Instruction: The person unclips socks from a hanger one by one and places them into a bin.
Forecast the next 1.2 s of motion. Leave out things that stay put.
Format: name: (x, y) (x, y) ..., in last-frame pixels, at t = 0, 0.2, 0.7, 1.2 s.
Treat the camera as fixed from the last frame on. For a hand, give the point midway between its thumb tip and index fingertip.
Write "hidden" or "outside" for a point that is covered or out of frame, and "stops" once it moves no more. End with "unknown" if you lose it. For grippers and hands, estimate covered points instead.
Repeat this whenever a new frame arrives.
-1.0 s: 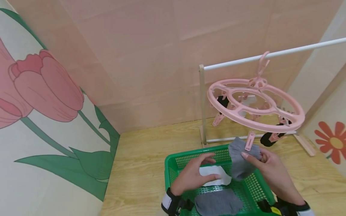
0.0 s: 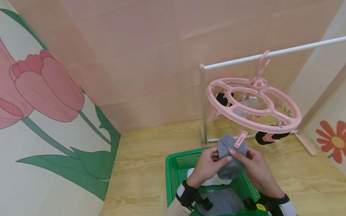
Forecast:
gray sock: (231, 156) (232, 158) (232, 164) (223, 160)
left hand: (240, 153) (241, 153) (240, 152) (233, 151)
right hand: (238, 145) (243, 142) (248, 134) (247, 134)

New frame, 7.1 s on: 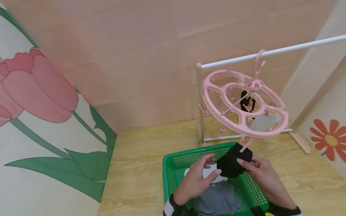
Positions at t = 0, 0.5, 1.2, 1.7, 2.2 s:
black sock: (234, 161) (220, 160) (227, 167) (228, 167) (212, 173)
left hand: (227, 161) (229, 158) (234, 166) (235, 167) (223, 168)
right hand: (244, 157) (232, 155) (250, 137) (249, 141) (249, 136)

